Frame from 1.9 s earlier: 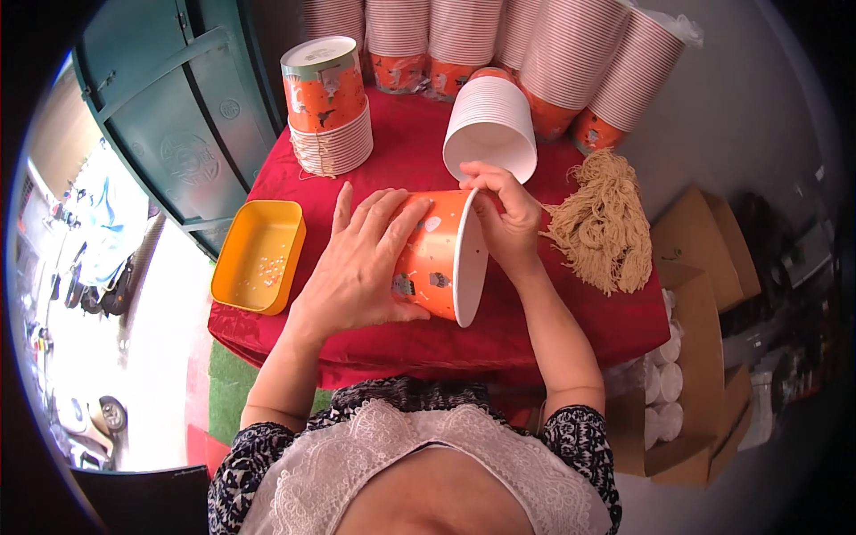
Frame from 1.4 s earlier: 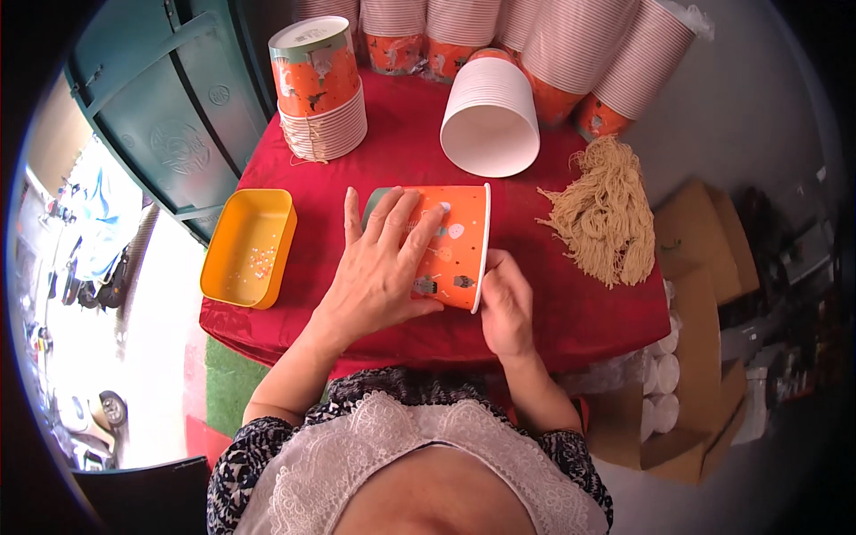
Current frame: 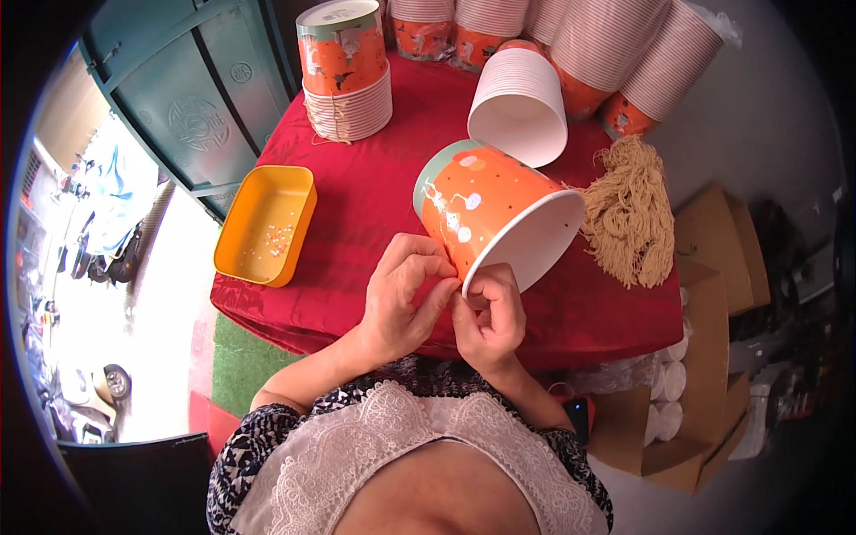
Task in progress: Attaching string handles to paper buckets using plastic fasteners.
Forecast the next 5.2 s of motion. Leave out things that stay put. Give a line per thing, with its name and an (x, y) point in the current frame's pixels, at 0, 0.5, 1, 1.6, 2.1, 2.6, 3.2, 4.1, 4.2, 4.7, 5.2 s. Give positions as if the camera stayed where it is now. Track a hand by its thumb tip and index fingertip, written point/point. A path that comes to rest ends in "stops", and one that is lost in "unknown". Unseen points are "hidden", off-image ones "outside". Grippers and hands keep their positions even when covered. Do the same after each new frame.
orange paper bucket with white interior: (498, 215) (489, 215) (442, 198) (427, 206) stops
tan twine string: hidden hidden hidden hidden hidden hidden (550, 254) (555, 267) (552, 268) (551, 280) (539, 274)
left hand: (453, 286)/(447, 271) (442, 282)/(438, 274) (257, 209)/(254, 206) (233, 205)/(233, 201) (296, 221)/(302, 223) (312, 227)/(318, 231) (462, 322)/(463, 314) (505, 299)/(510, 284) (507, 308)/(512, 296) (501, 305)/(494, 310) (488, 310)/(484, 311)
right hand: (453, 292)/(468, 284) (451, 288)/(459, 280) (440, 265)/(437, 252) (593, 257)/(596, 253) (631, 239)/(632, 236) (625, 239)/(627, 243) (537, 266)/(529, 274) (543, 282)/(532, 284) (545, 282)/(533, 284) (559, 284)/(548, 293) (554, 293)/(566, 262)

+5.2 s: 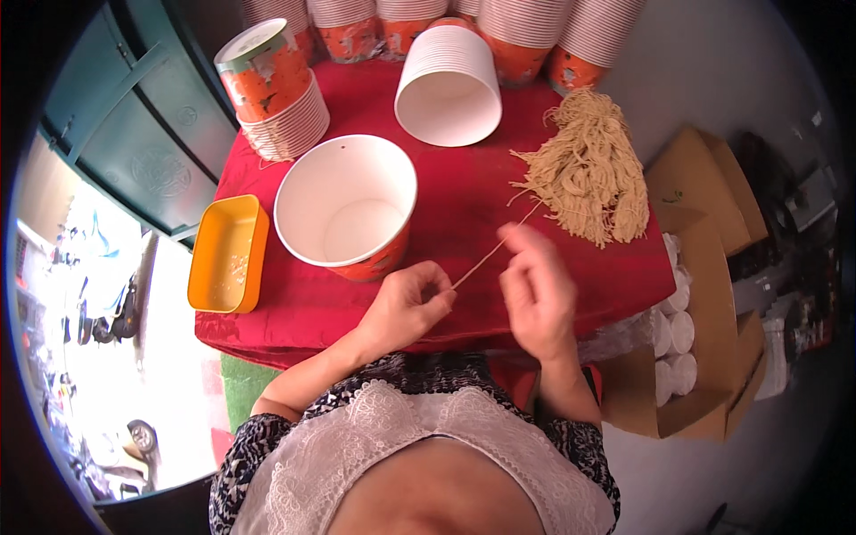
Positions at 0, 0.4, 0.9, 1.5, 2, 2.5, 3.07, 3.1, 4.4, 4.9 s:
orange paper bucket with white interior: (346, 207) (346, 207) (346, 207) (346, 207) (346, 207) (366, 215) (366, 214) (365, 214) (363, 207) (363, 207)
tan twine string: (494, 250) (497, 270) (493, 257) (488, 256) (483, 262) (483, 260) (480, 256) (479, 256) (480, 250) (416, 234)
left hand: (448, 297)/(444, 299) (408, 325)/(407, 318) (311, 265)/(311, 246) (388, 304)/(401, 272) (391, 286)/(387, 283) (350, 241)/(351, 235) (355, 245)/(356, 239) (356, 244)/(358, 237) (404, 259)/(396, 262) (410, 250)/(402, 254)
right hand: (507, 268)/(511, 232) (429, 320)/(433, 313) (431, 283)/(439, 288) (433, 301)/(446, 307) (426, 302)/(438, 310) (425, 289)/(439, 298) (421, 282)/(435, 293) (421, 281)/(435, 293) (425, 270)/(429, 273) (414, 217)/(414, 224)

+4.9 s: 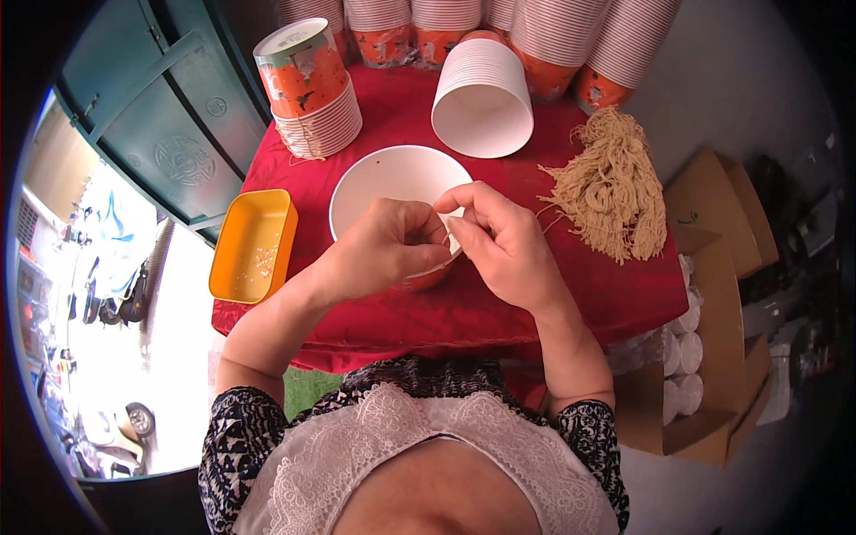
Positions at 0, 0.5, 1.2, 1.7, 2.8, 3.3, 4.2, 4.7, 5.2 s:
tan twine string: (452, 238) (450, 229) (448, 239) (452, 235) (445, 242) (450, 256) (445, 243) stops
left hand: (445, 253)/(436, 257) (434, 252)/(436, 250) (437, 240)/(436, 239) (438, 257)/(437, 246) (433, 252)/(427, 241) (419, 236)/(415, 234) (428, 260)/(428, 250) (425, 249)/(432, 239) (430, 260)/(434, 251)
right hand: (452, 222)/(452, 228) (462, 245)/(458, 225) (455, 250)/(458, 245) (470, 240)/(468, 225) (450, 246)/(445, 240) (458, 268)/(458, 265) (445, 243)/(454, 241) (442, 253)/(444, 249) (450, 249)/(439, 253)

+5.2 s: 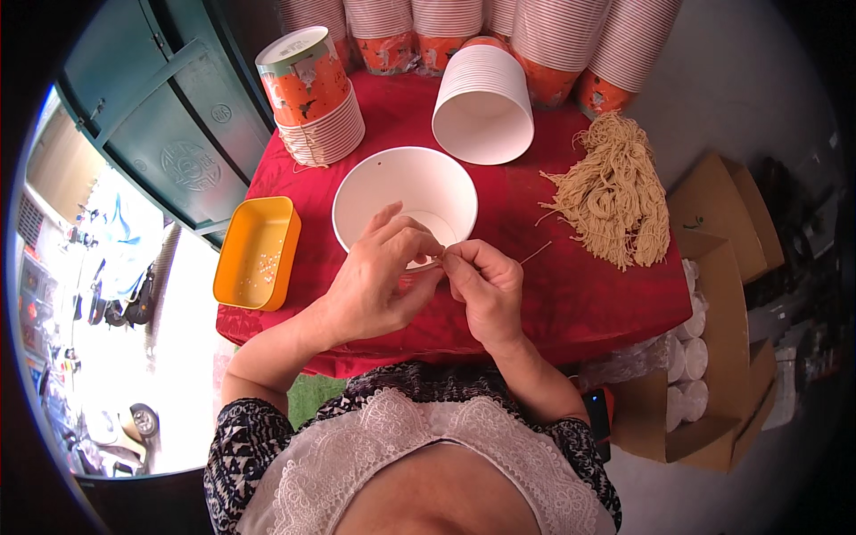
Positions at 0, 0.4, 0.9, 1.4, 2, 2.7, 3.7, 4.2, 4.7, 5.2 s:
orange paper bucket with white interior: (405, 213) (405, 213) (405, 213) (405, 213) (403, 239) (382, 218) hidden hidden (371, 204) (402, 216)
tan twine string: (445, 254) (467, 271) (467, 268) hidden hidden hidden hidden hidden hidden hidden
left hand: (428, 268)/(432, 260) (419, 259)/(419, 258) (412, 253)/(413, 252) (438, 272)/(431, 237) (364, 295)/(337, 188) (439, 306)/(365, 195) (409, 281)/(390, 231) (424, 294)/(391, 228) (434, 293)/(368, 217) (454, 290)/(366, 219)
right hand: (449, 257)/(438, 261) (469, 274)/(476, 261) (492, 276)/(483, 267) (471, 264)/(468, 225) (530, 226)/(515, 223) (546, 201)/(515, 166) (454, 207)/(446, 204) (455, 197)/(448, 198) unknown

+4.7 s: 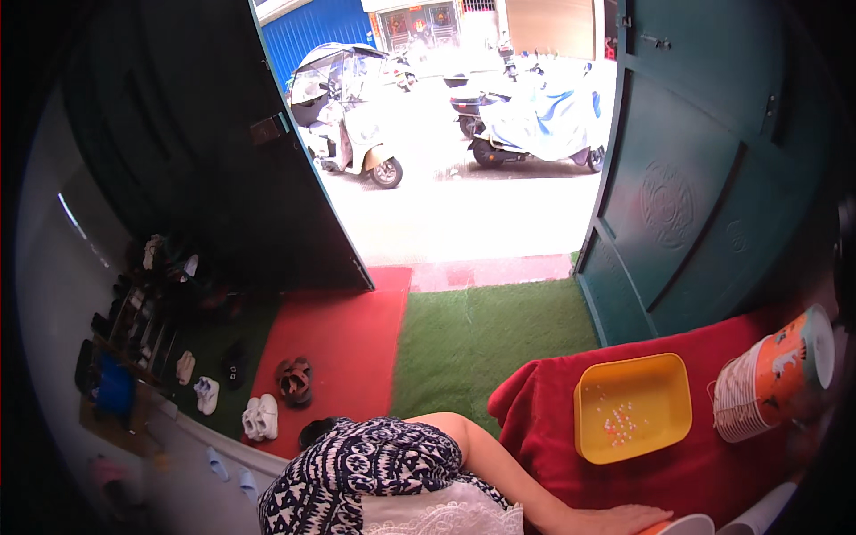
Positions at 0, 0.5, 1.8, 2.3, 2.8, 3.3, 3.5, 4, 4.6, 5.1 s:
orange paper bucket with white interior: (679, 527) outside outside outside stops
left hand: outside/(668, 516) outside/(667, 523) outside outside outside outside outside outside outside outside

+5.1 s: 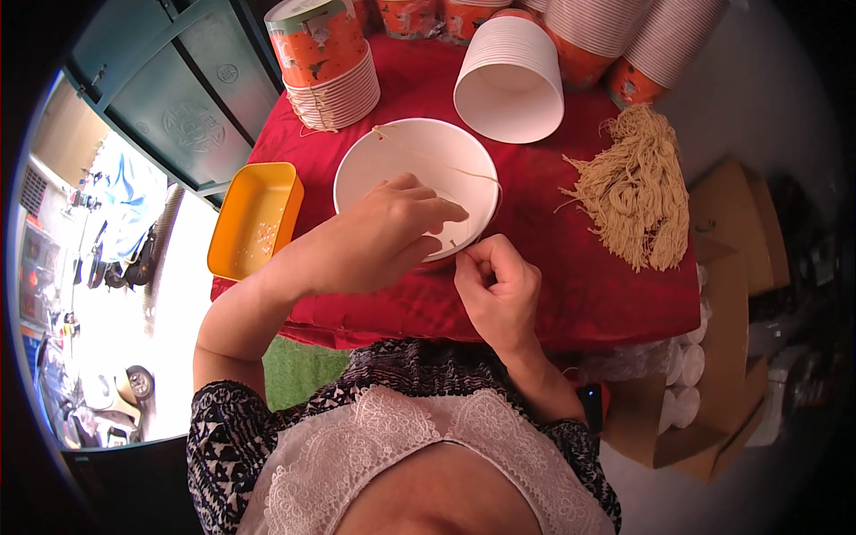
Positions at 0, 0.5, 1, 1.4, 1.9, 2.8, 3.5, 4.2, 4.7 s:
tan twine string: (495, 182) (495, 182) (494, 184) (491, 185) (498, 200) (468, 219) (471, 218) (473, 225) (410, 182)
left hand: (429, 243)/(454, 219) (437, 235)/(442, 230) (442, 246)/(434, 243) (450, 248)/(441, 248) (462, 246)/(454, 249) (459, 242)/(460, 235) (466, 235)/(467, 234) (467, 250)/(460, 243) (466, 244)/(456, 234)
right hand: (460, 254)/(469, 265) (467, 258)/(474, 257) (462, 258)/(470, 258) (459, 256)/(464, 253) (510, 240)/(508, 226) (485, 241)/(485, 222) (478, 244)/(483, 237) (483, 232)/(484, 222) (481, 236)/(476, 226)

